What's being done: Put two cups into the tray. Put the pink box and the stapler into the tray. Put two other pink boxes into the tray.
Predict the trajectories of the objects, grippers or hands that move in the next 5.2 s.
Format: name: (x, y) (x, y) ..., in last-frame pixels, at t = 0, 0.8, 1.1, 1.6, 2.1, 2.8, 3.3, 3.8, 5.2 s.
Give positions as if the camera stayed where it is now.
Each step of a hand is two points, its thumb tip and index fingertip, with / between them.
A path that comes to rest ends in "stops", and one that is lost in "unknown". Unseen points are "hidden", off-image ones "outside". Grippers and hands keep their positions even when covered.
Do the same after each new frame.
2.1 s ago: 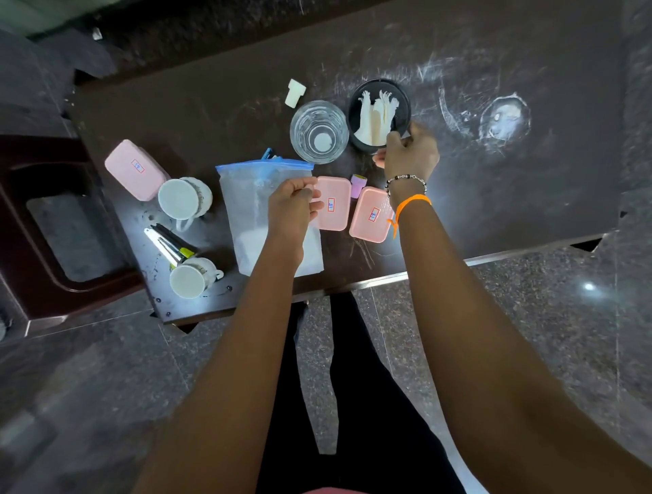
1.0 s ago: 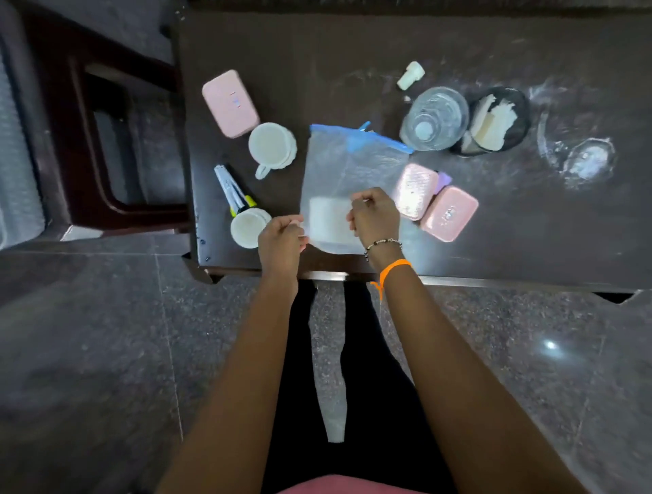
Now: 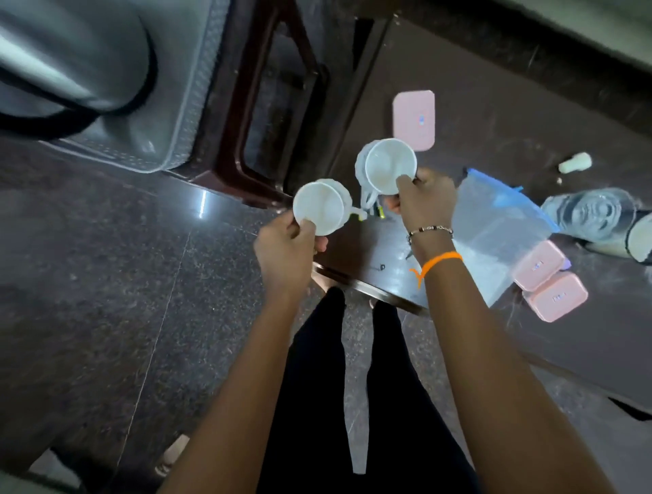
white cup: (323, 206) (150, 123) (143, 118) (134, 125) stops
white cup: (386, 168) (150, 24) (166, 63) stops
pink lidded box: (414, 120) (414, 120) (414, 120) (414, 120) (415, 122) (357, 145) outside outside outside
metal stapler with yellow-green ends: (378, 210) (378, 210) (378, 210) (378, 210) (373, 194) (343, 218) (197, 137) (180, 73) outside
left hand: (303, 223)/(317, 213) (108, 133)/(113, 130) (126, 138)/(102, 111) (324, 211)/(328, 213) (368, 206)/(360, 202) (342, 230)/(334, 229) (188, 158)/(172, 150) (161, 85)/(144, 82) (404, 225)/(419, 223)
right hand: (402, 185)/(393, 196) (163, 26)/(164, 33) (179, 68)/(174, 63) (383, 180)/(372, 181) (428, 150)/(424, 146) (378, 165)/(376, 164) (199, 7)/(203, 6) (169, 37)/(184, 55) (459, 224)/(448, 215)

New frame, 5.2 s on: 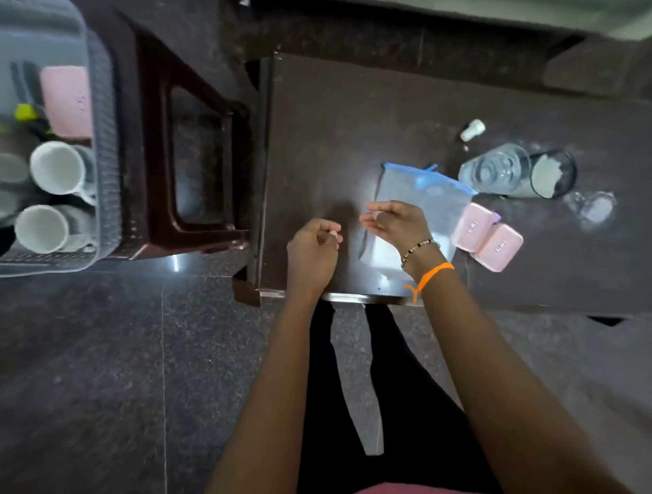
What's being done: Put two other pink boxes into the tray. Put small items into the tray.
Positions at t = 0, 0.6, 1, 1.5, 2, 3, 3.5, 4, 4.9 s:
pink lidded box: (473, 227) (473, 227) (473, 227) (477, 226) (375, 230) (41, 92) stops
pink lidded box: (498, 247) (498, 247) (492, 245) (506, 245) (432, 230) (26, 36) outside outside outside
left hand: (329, 237)/(341, 230) (463, 273)/(461, 261) (438, 246)/(430, 236) (456, 233)/(452, 235) (363, 256)/(369, 258) outside/(2, 114) outside (12, 119)/outside (405, 213)/(417, 211)
right hand: (378, 218)/(368, 212) (513, 265)/(513, 260) (490, 257)/(495, 255) (501, 260)/(519, 260) (443, 243)/(448, 239) (66, 49)/(53, 45) outside (25, 6)/(9, 4) (463, 235)/(453, 229)

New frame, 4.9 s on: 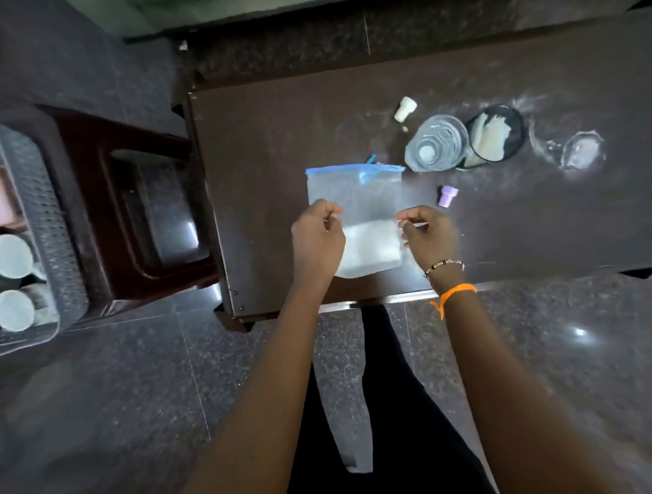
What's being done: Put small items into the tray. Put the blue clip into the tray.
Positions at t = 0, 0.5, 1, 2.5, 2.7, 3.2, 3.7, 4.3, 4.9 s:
small white bottle: (405, 109) (405, 109) (407, 111) (231, 230) (174, 242) outside hidden hidden hidden
small purple bottle: (447, 196) (443, 195) (438, 196) (319, 197) (266, 197) outside outside outside outside
blue clip: (369, 166) (369, 166) (369, 166) (369, 166) (369, 166) (369, 166) (369, 166) (369, 166) (345, 161)
left hand: (329, 220)/(342, 214) (359, 154)/(367, 150) (403, 123)/(412, 98) (237, 231)/(232, 215) (178, 244)/(159, 226) outside outside (190, 227)/(201, 217) (329, 228)/(341, 222)
right hand: (406, 225)/(396, 221) (443, 202)/(440, 185) (430, 196)/(439, 184) (312, 203)/(312, 191) (254, 204)/(253, 195) outside outside (238, 196)/(230, 193) (361, 170)/(338, 163)

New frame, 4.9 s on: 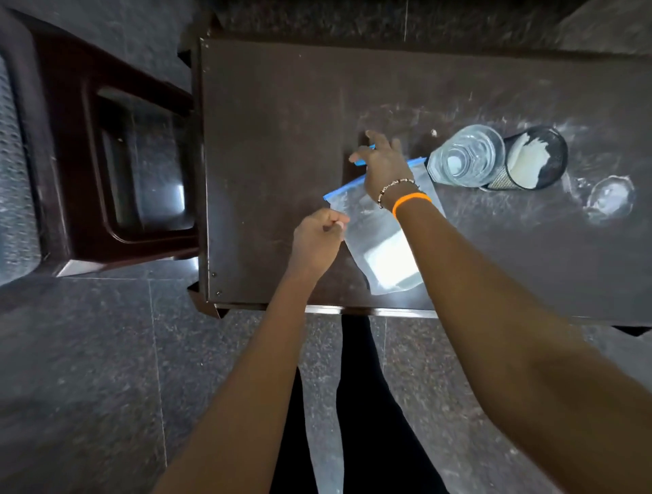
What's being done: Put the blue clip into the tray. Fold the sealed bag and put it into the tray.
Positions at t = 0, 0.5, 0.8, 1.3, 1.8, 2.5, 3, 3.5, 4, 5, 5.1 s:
blue clip: (364, 156) (355, 155) (273, 154) outside outside outside stops
clear zip bag with blue seal: (385, 232) (385, 232) (385, 232) (385, 232) (385, 232) (385, 232) (385, 232) (389, 227) (385, 232) (68, 199) outside
left hand: (335, 226)/(349, 223) (296, 216)/(312, 209) (192, 218)/(201, 207) outside outside outside (269, 236)/(281, 233) (357, 260)/(365, 258) (355, 260)/(330, 245) outside outside
right hand: (381, 169)/(356, 156) (379, 160)/(354, 143) (270, 151)/(266, 134) outside outside outside (348, 229)/(343, 224) (448, 230)/(448, 215) (440, 242)/(425, 212) (97, 193)/(76, 155) (32, 149)/(4, 112)

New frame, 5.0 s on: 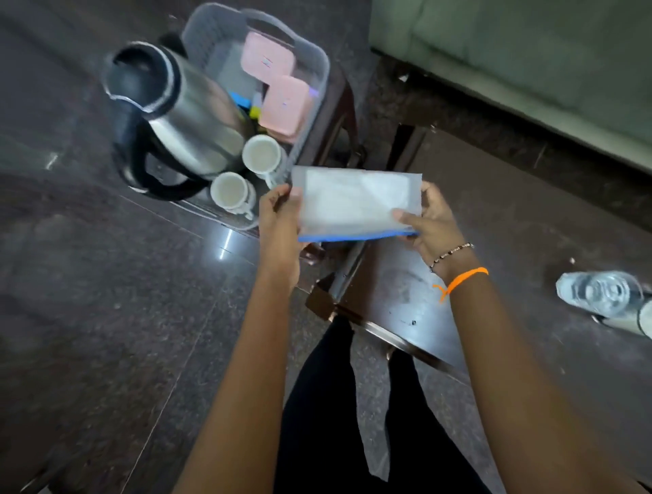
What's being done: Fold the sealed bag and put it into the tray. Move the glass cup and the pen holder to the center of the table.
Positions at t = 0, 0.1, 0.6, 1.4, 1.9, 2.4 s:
clear zip bag with blue seal: (357, 204) (350, 146) (259, 55) (246, 72) (246, 72) hidden
left hand: (295, 192)/(295, 190) (253, 165)/(265, 161) (252, 152)/(254, 144) (310, 171)/(319, 163) (523, 290)/(542, 289) (609, 341)/(610, 338)
right hand: (391, 212)/(402, 189) (377, 173)/(389, 152) (275, 72)/(305, 44) (351, 149)/(340, 145) (557, 304)/(543, 294) outside/(650, 348)

